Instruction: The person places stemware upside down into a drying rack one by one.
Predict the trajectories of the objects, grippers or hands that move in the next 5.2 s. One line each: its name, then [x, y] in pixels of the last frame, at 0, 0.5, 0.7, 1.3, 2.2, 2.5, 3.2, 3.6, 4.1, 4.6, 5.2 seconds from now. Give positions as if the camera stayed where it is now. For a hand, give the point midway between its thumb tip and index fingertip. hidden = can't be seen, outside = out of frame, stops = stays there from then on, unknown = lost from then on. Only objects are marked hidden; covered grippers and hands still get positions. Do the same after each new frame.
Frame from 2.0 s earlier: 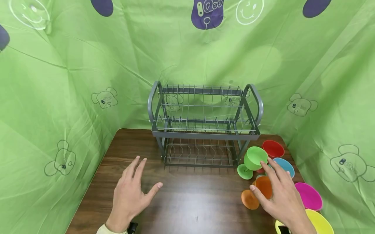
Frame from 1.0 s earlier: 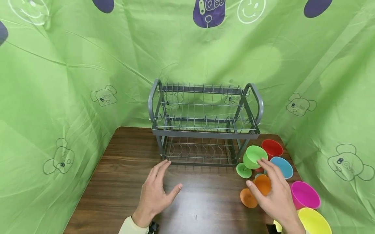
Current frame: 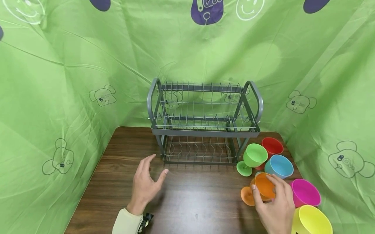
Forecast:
orange plastic goblet: [260, 188] [260, 188] [260, 188] [260, 188] [260, 188] [263, 185] [261, 180] [251, 177] [241, 177] [236, 175] [222, 176]
left hand: [159, 163] [159, 161] [161, 164] [172, 172] [176, 175] [173, 176] [169, 175] [170, 176] [171, 177] [174, 177] [182, 180]
right hand: [262, 183] [267, 191] [266, 194] [268, 199] [268, 190] [268, 189] [264, 184] [254, 182] [244, 183] [237, 179] [221, 180]

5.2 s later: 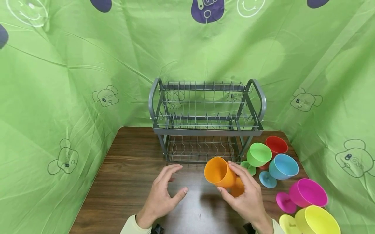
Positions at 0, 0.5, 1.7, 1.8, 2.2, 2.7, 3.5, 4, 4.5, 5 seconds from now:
orange plastic goblet: [223, 175] [214, 181] [209, 184] [209, 184] [209, 178] [209, 169] [213, 171] [213, 171] [215, 167] [212, 157]
left hand: [184, 179] [193, 181] [199, 184] [198, 183] [192, 179] [188, 174] [191, 175] [191, 174] [187, 172] [177, 163]
right hand: [223, 179] [213, 184] [203, 189] [203, 189] [210, 183] [217, 178] [215, 173] [215, 173] [218, 170] [215, 161]

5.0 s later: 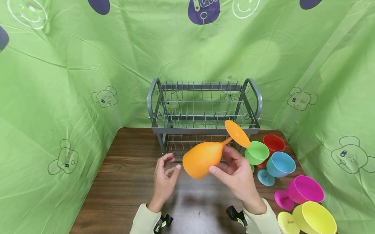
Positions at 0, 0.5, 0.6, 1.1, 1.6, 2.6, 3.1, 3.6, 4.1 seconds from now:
orange plastic goblet: [209, 155] [195, 133] [191, 126] [179, 105] [174, 91] [169, 91] stops
left hand: [176, 161] [162, 154] [161, 153] [157, 148] [160, 145] stops
right hand: [213, 159] [198, 135] [195, 128] [180, 105] [173, 90] [168, 91] [168, 93] [168, 91] [175, 88]

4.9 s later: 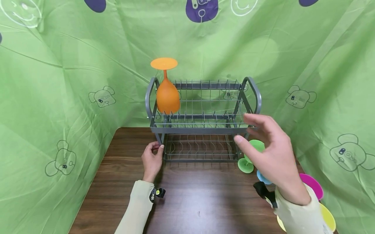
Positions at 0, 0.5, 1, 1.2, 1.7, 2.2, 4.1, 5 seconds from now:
yellow plastic goblet: [325, 218] [325, 218] [325, 218] [325, 218] [325, 218] [325, 218] [304, 216] [282, 196]
right hand: [241, 128] [277, 164] [298, 183] [308, 188] [326, 199] [325, 208] [316, 216] [295, 193]

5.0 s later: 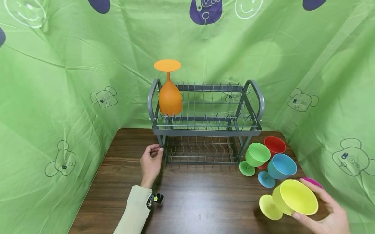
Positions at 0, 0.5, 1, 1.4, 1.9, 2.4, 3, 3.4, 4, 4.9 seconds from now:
yellow plastic goblet: [290, 200] [257, 183] [230, 174] [216, 174] [209, 174] [207, 173] [211, 168] [211, 163] [211, 164] [215, 164]
left hand: [159, 148] [169, 155] [199, 166] [211, 170] [210, 172] [207, 170] [199, 166] [193, 163] [189, 166] [190, 167]
right hand: [299, 198] [256, 181] [223, 175] [210, 177] [204, 176] [202, 171] [211, 167] [221, 163] stops

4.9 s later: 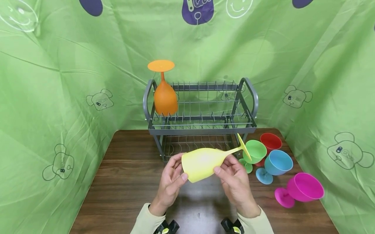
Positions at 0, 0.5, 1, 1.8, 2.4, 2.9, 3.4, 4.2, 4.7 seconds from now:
yellow plastic goblet: [210, 161] [218, 154] [224, 125] [210, 86] [201, 88] [199, 93] stops
left hand: [186, 165] [174, 161] [161, 153] [154, 147] [158, 142] stops
right hand: [215, 162] [224, 152] [228, 123] [209, 80] [201, 83] [199, 89] [198, 90] [217, 88] [269, 123]

